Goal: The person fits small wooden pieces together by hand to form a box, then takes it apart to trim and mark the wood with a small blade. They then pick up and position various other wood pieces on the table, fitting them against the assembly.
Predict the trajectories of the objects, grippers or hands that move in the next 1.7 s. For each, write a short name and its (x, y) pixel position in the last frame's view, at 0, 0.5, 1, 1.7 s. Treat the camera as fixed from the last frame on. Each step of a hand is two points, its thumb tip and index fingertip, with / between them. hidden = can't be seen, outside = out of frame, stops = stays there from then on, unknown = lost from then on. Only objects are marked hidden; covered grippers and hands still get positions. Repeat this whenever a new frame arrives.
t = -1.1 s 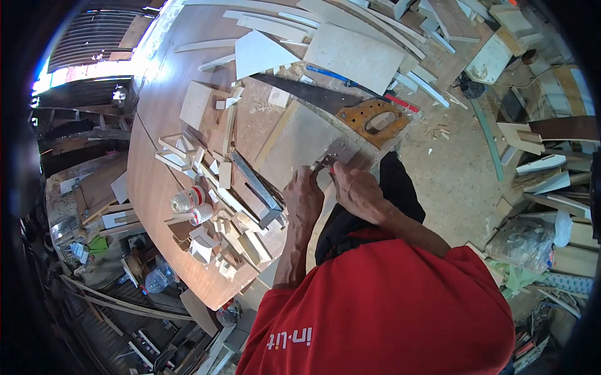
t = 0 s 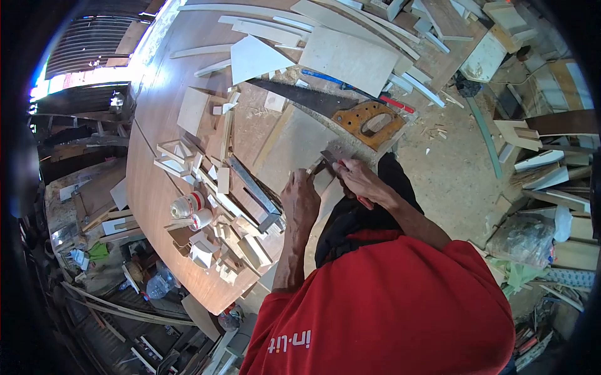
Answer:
right hand: (337, 161)/(341, 169) (335, 163)/(340, 182) stops

